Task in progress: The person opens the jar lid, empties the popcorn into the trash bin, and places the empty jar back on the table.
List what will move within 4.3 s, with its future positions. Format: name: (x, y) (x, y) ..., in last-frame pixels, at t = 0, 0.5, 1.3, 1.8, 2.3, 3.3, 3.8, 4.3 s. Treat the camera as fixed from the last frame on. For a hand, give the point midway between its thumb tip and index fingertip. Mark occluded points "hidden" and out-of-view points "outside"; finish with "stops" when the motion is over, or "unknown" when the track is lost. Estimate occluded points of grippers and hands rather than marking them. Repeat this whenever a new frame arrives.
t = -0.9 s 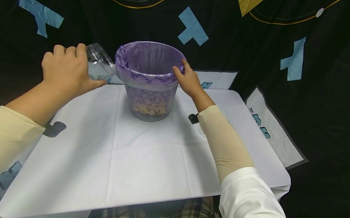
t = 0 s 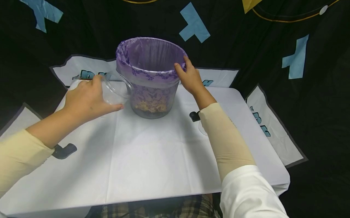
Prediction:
clear plastic jar: (113, 89) (133, 107) (151, 122) (159, 131) (164, 134) stops
left hand: (108, 91) (128, 109) (145, 121) (153, 130) (157, 133) (136, 105) (115, 63) (111, 48)

